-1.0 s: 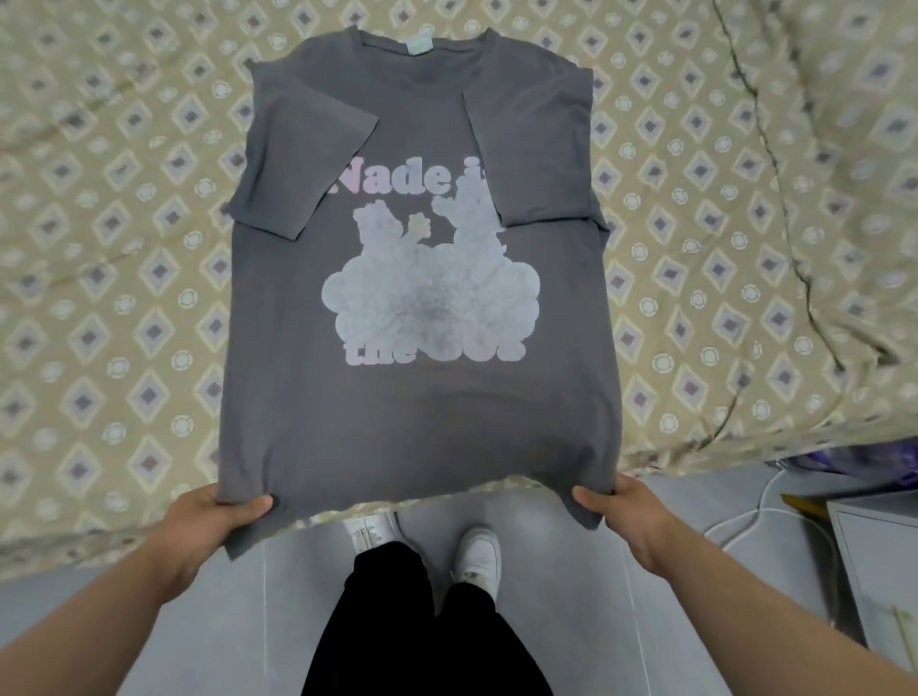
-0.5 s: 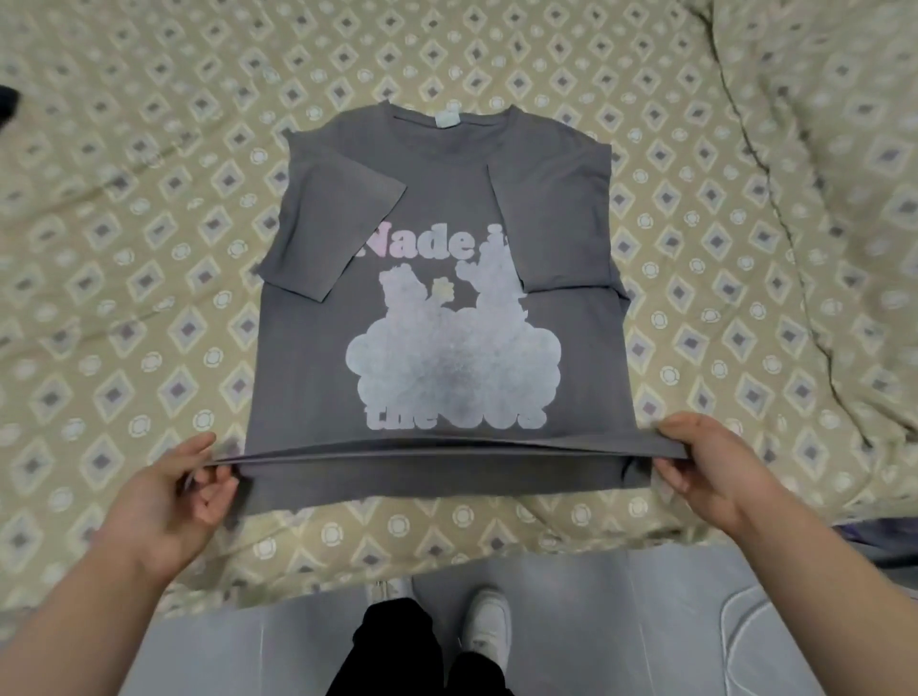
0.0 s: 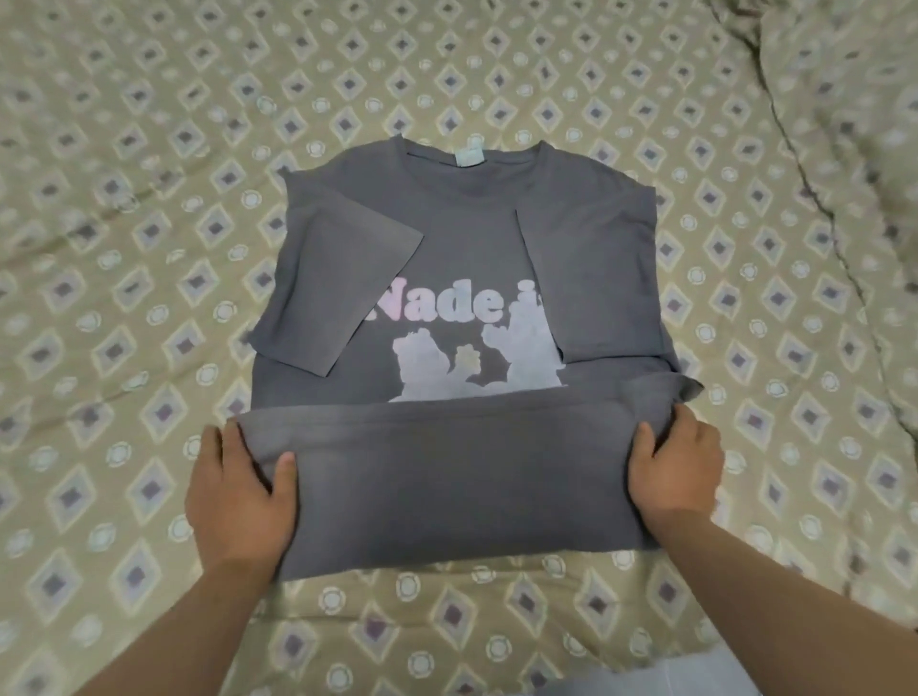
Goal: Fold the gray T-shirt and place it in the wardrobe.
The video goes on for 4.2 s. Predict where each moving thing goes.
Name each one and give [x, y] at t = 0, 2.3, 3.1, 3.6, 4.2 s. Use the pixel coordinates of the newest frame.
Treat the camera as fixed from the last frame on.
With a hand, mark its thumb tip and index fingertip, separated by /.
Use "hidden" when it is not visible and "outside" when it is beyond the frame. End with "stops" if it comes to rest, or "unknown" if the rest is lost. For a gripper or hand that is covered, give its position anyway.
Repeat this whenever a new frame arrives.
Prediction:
gray T-shirt: [462, 366] [457, 378] [475, 384] stops
left hand: [285, 449]/[242, 429] [238, 570]/[236, 564] [264, 563]/[260, 581] [274, 466]/[268, 473] [282, 449]/[265, 456]
right hand: [651, 425]/[679, 416] [715, 534]/[722, 558] [753, 576]/[753, 595] [741, 450]/[726, 473] [678, 428]/[674, 442]

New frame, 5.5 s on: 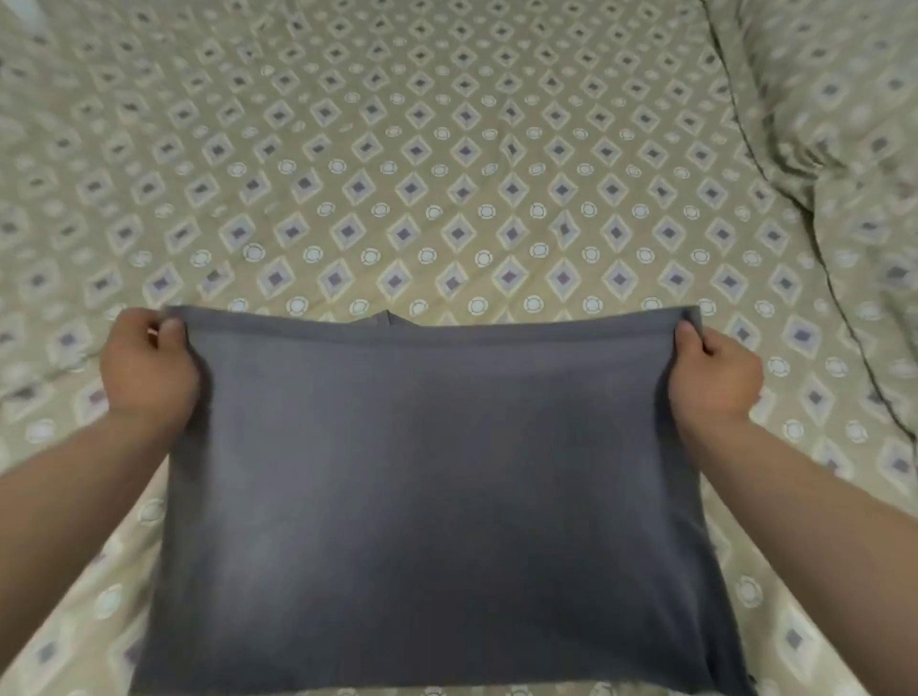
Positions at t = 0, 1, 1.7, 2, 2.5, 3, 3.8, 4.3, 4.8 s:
gray T-shirt: [435, 495] [439, 463] [435, 481] [430, 520] outside outside [405, 530] stops
left hand: [168, 322]/[174, 334] [175, 631]/[176, 631] [165, 618]/[158, 635] outside outside outside/[6, 668] [135, 644]/[123, 664] outside [241, 656]/[187, 682]
right hand: [688, 327]/[692, 364] [691, 644]/[690, 641] [698, 661]/[694, 672] outside unknown

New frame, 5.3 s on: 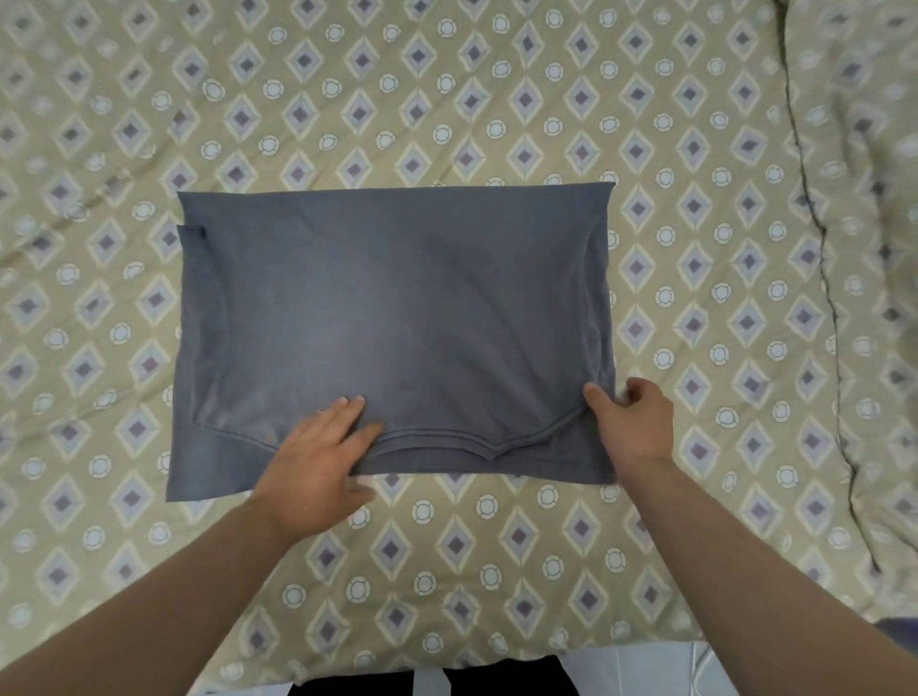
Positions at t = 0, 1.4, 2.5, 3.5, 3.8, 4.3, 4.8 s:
gray T-shirt: [394, 333] [265, 332] [286, 339] [290, 347] [299, 350] [297, 342] [296, 336]
left hand: [370, 486]/[372, 420] [180, 218]/[194, 225] [206, 424]/[212, 423] [240, 379]/[205, 333] [247, 248]/[212, 193] [236, 234]/[213, 193] [240, 241]/[221, 204]
right hand: [590, 382]/[624, 394] [160, 375]/[158, 341] [392, 400]/[383, 419] [331, 368]/[355, 322] [321, 271]/[335, 219] [346, 237]/[371, 191] [353, 244]/[377, 200]

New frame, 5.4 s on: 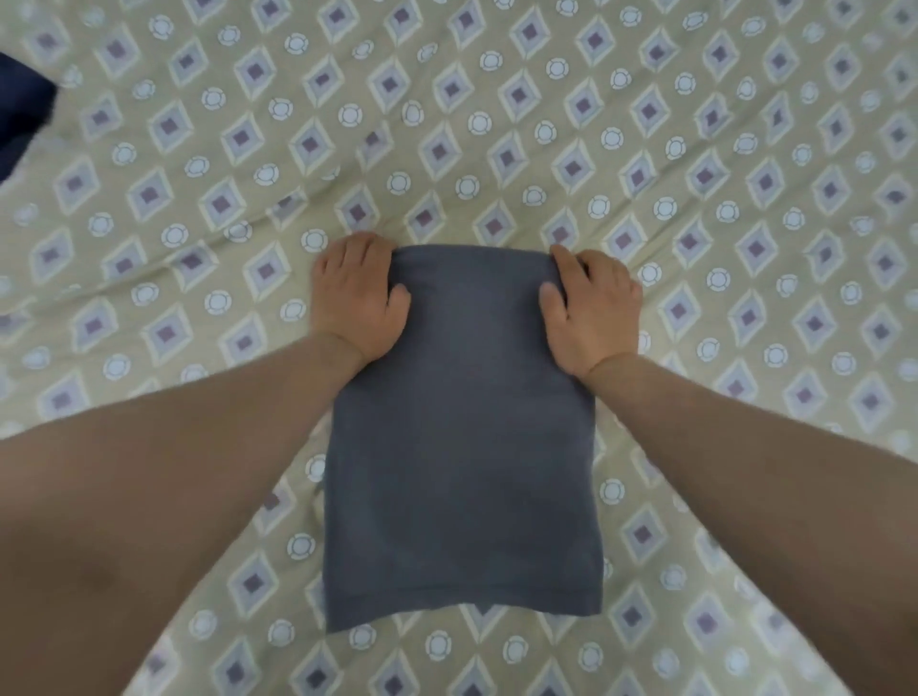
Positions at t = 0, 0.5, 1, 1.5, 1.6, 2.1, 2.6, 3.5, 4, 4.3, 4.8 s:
gray T-shirt: [465, 428] [468, 384] [474, 493] [473, 486] [474, 483] [460, 483] [465, 471] [470, 468] [464, 470] [453, 475] outside
left hand: [395, 287]/[383, 261] [343, 228]/[341, 225] [343, 595]/[362, 592] [365, 438]/[346, 445] [365, 409]/[352, 428] [320, 420]/[321, 433] [441, 482]/[413, 410] [441, 477]/[414, 406] [429, 478]/[393, 406] [394, 468]/[342, 463] outside
right hand: [548, 284]/[559, 254] [625, 222]/[610, 231] [619, 547]/[612, 546] [582, 410]/[577, 418] [570, 393]/[563, 408] [580, 401]/[566, 404] [510, 450]/[529, 382] [512, 451]/[531, 384] [522, 445]/[536, 388] [527, 456]/[561, 461] outside

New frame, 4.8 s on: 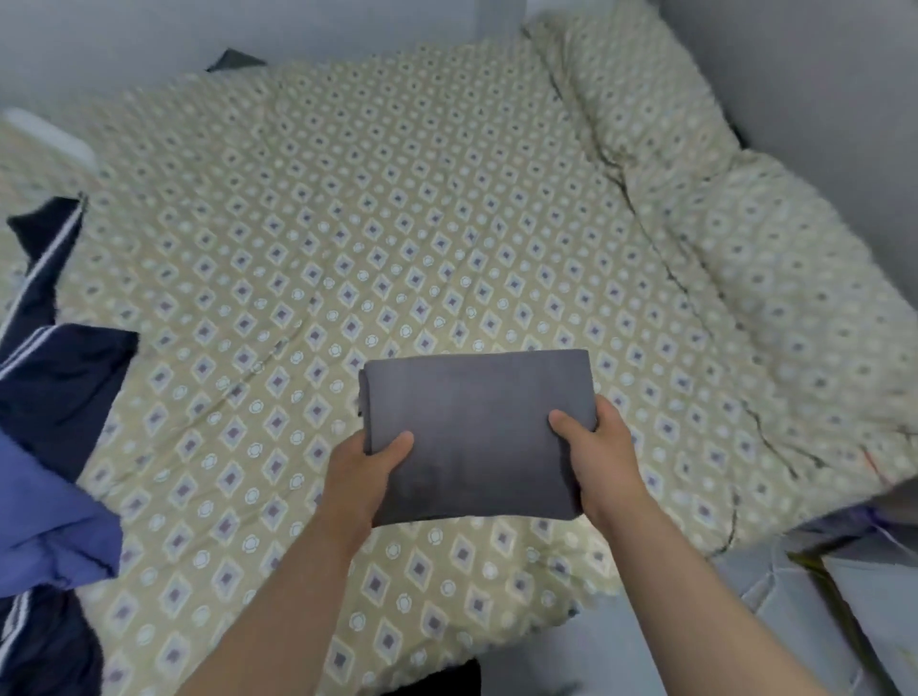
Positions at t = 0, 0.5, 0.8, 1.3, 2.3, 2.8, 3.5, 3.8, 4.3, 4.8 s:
gray T-shirt: [479, 436] outside hidden hidden hidden hidden hidden hidden hidden hidden
left hand: [406, 432]/[404, 430] outside unknown

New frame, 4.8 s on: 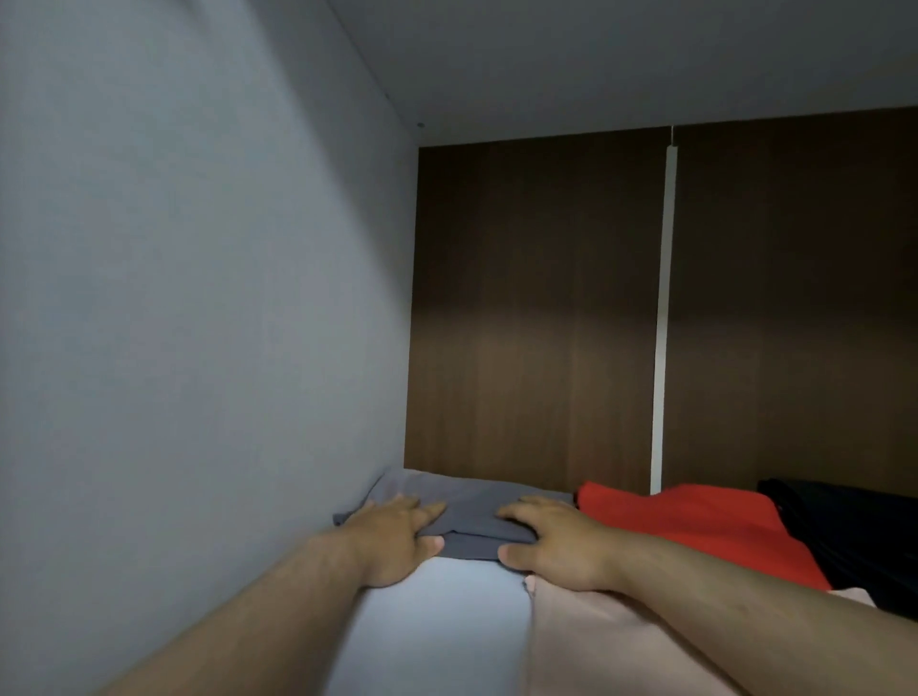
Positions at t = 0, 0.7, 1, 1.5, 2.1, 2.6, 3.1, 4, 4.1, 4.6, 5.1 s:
gray T-shirt: [462, 514] [476, 508] [477, 511] [484, 512] [470, 509] [452, 520] [489, 566] [489, 566] hidden hidden hidden
left hand: [444, 537]/[441, 497] [456, 520]/[433, 488] [471, 495]/[446, 483] [485, 498]/[454, 472] [452, 515]/[424, 504] [403, 574]/[406, 540] outside/[424, 634] unknown
right hand: [494, 546]/[494, 506] [495, 553]/[507, 500] [495, 503]/[509, 507] [491, 533]/[512, 497] [489, 531]/[511, 495] [497, 542]/[506, 542] outside unknown

